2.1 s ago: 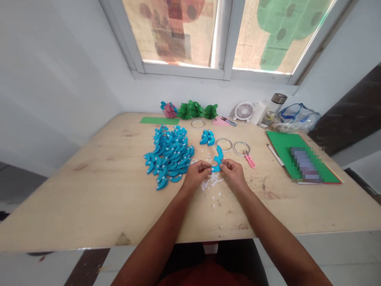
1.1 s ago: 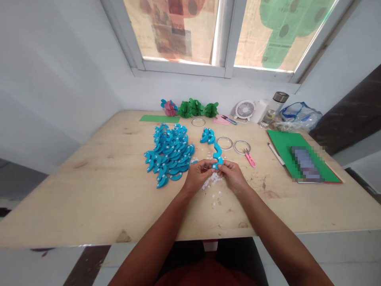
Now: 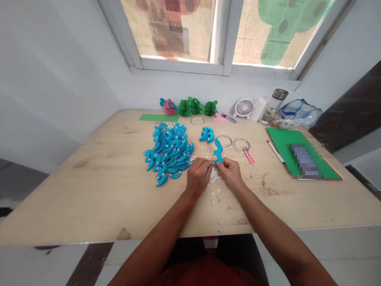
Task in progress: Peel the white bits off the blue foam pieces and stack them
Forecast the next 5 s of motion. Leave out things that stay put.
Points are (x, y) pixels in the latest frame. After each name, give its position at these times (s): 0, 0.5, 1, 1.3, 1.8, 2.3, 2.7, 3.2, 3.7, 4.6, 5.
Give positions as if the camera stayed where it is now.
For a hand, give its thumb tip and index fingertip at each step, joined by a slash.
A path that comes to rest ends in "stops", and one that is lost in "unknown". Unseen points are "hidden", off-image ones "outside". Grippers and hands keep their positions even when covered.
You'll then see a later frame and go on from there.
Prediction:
left hand: (213, 166)/(214, 164) (211, 166)/(213, 167) (212, 166)/(213, 166) (211, 166)/(212, 169) (210, 166)/(211, 165) (211, 165)/(212, 167) (211, 169)/(213, 171) (206, 165)/(208, 168) (211, 164)/(212, 165) (203, 161)/(204, 164) (180, 166)/(182, 164)

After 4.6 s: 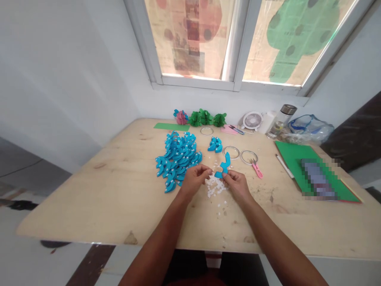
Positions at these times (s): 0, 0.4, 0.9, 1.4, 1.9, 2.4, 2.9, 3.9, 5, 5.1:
blue scalloped foam piece stack: (224, 166) (225, 166) (224, 166) (225, 166) (227, 165) (230, 164) (224, 167) (222, 169) (218, 174) (218, 174)
blue foam piece with white dots: hidden (196, 173) (212, 172) (214, 178) (214, 177) (212, 169) (213, 171) (208, 166) (217, 172) (217, 172)
left hand: (212, 171)/(212, 174) (189, 175)/(190, 173) (203, 174)/(205, 174) (209, 173)/(210, 173) (213, 176)/(212, 179) (206, 173)/(209, 171) (209, 174)/(212, 172) (206, 166)/(203, 170) (214, 172)/(211, 177) (214, 172)/(211, 177)
right hand: (222, 174)/(223, 181) (223, 174)/(224, 182) (223, 175)/(220, 177) (224, 175)/(224, 182) (226, 174)/(223, 175) (229, 172)/(226, 174) (225, 177)/(222, 179) (223, 176)/(222, 183) (217, 181)/(223, 187) (217, 182)/(223, 187)

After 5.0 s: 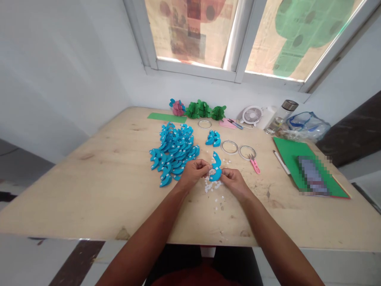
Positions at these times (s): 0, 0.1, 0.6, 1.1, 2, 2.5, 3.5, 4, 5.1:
left hand: (213, 167)/(209, 172) (213, 167)/(210, 172) (213, 167)/(210, 172) (212, 168)/(210, 172) (213, 169)/(210, 172) (214, 168)/(209, 166) (211, 168)/(210, 164) stops
right hand: (216, 177)/(222, 182) (216, 177)/(222, 182) (216, 177)/(221, 183) (216, 177)/(219, 183) (215, 177)/(218, 185) (216, 178)/(217, 184) (216, 177)/(213, 179) (215, 175)/(211, 176) (215, 173)/(214, 178)

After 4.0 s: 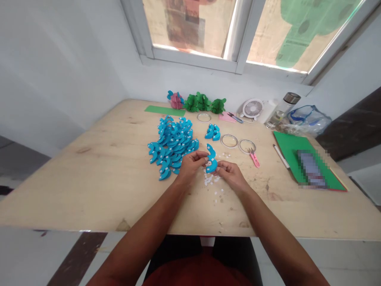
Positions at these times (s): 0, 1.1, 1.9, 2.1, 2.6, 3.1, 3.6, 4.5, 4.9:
blue scalloped foam piece stack: (213, 160) (213, 160) (210, 162) (209, 164) (207, 166) (205, 168) (213, 160) (218, 156) (219, 155)
blue foam piece with white dots: (211, 158) (212, 159) (209, 161) (208, 162) (206, 164) (205, 166) (213, 158) (217, 155) (218, 155)
left hand: (209, 159)/(208, 156) (211, 160)/(209, 156) (214, 158)/(211, 158) (212, 157)/(208, 159) (207, 152)/(204, 158) (203, 152)/(199, 156) (211, 160)/(207, 156) (219, 165)/(215, 170) (215, 165)/(214, 166)
right hand: (215, 168)/(211, 169) (215, 167)/(214, 171) (212, 170)/(212, 175) (212, 171)/(210, 175) (210, 172)/(209, 177) (209, 174)/(208, 178) (216, 167)/(215, 172) (219, 164)/(218, 169) (221, 163)/(219, 166)

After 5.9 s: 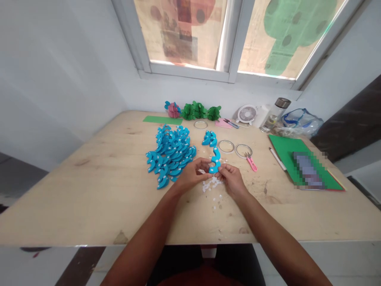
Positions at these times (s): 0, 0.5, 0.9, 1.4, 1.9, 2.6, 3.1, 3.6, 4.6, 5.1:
blue scalloped foam piece stack: (215, 161) (211, 165) (210, 168) (212, 168) stops
blue foam piece with white dots: (215, 160) (210, 164) (210, 167) (211, 168) (214, 164) stops
left hand: (212, 174)/(212, 165) (209, 164)/(205, 162) (209, 167)/(206, 165) (211, 168)/(208, 166) (212, 169)/(213, 168) stops

